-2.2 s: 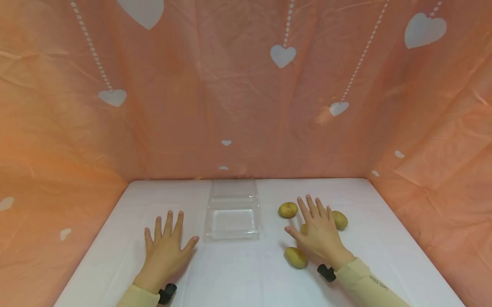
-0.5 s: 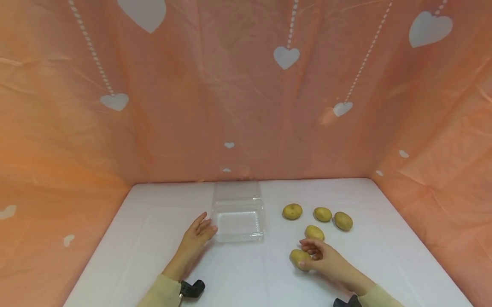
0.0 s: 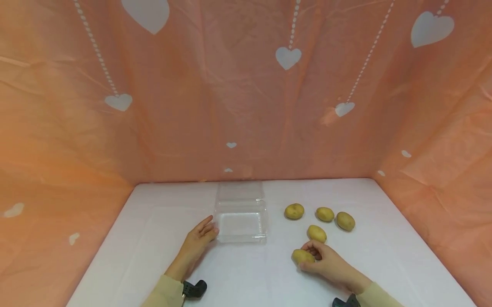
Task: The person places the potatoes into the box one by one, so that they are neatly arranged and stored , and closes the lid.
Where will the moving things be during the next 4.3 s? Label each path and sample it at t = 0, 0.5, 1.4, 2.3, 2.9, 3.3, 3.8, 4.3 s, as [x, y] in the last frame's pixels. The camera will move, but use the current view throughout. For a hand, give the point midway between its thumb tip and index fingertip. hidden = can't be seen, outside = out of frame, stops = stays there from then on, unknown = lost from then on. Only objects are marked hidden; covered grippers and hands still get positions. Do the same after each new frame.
yellow potato: [303, 258] [304, 257] [287, 223] [237, 218] [233, 217] [229, 217] stops
right hand: [298, 258] [298, 257] [282, 225] [232, 217] [233, 219] [229, 217] [239, 211] [293, 217]

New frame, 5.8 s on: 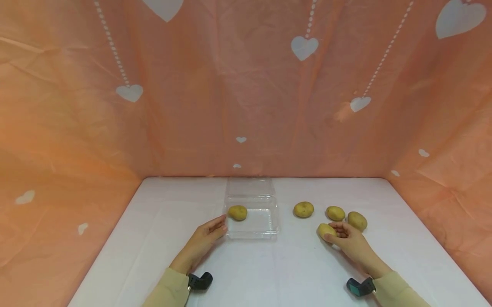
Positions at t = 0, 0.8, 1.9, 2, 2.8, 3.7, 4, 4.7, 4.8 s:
yellow potato: [327, 232] [289, 213] [256, 212] stops
right hand: [323, 230] [287, 213] [251, 212] [251, 212] [252, 212] [300, 204] [320, 206] [329, 210] [329, 210]

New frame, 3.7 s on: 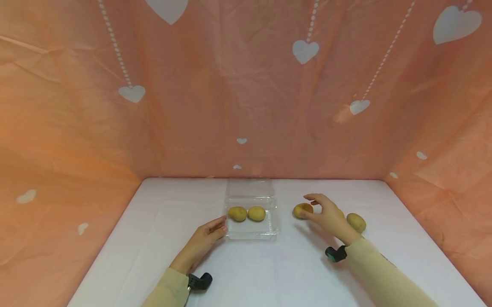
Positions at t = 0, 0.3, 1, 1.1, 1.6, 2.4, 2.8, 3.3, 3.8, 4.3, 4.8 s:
yellow potato: [334, 214] [334, 214] [335, 214] [334, 214] [335, 212] [323, 204] [300, 201] [271, 205] [267, 210] stops
right hand: [300, 205] [320, 207] [328, 211] [329, 211] [331, 212] [318, 203] [295, 200] [267, 204] [261, 207] stops

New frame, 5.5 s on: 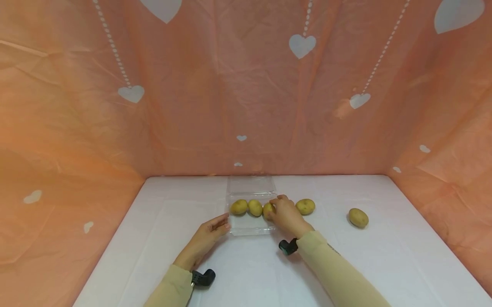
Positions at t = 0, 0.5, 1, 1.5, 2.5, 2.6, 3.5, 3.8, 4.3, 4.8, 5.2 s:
right hand: [266, 209] [264, 203] [247, 208] [247, 209] [236, 209] [235, 210] [239, 211] [249, 215] [247, 211] [257, 211] [260, 202]

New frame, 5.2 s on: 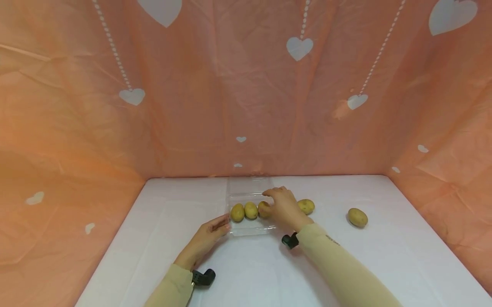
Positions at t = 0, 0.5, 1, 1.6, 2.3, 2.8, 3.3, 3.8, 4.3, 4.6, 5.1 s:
spotted yellow potato: [306, 206] [306, 206] [304, 207] [304, 206] [300, 198] [265, 209] [247, 216] [243, 219] [241, 225] stops
right hand: [260, 202] [293, 197] [298, 205] [300, 205] [298, 199] [262, 210] [242, 217] [239, 219] [237, 223] [237, 223] [266, 204]

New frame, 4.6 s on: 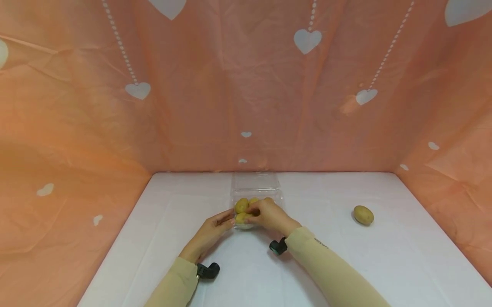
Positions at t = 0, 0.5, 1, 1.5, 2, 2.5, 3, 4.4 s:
brownish yellow potato: [363, 215] [363, 215] [363, 215] [363, 215] [363, 214] [363, 215] [361, 210] [267, 212]
right hand: [241, 219] [271, 200] [311, 195] [349, 199] [357, 212] [359, 214] [358, 210] [261, 213]

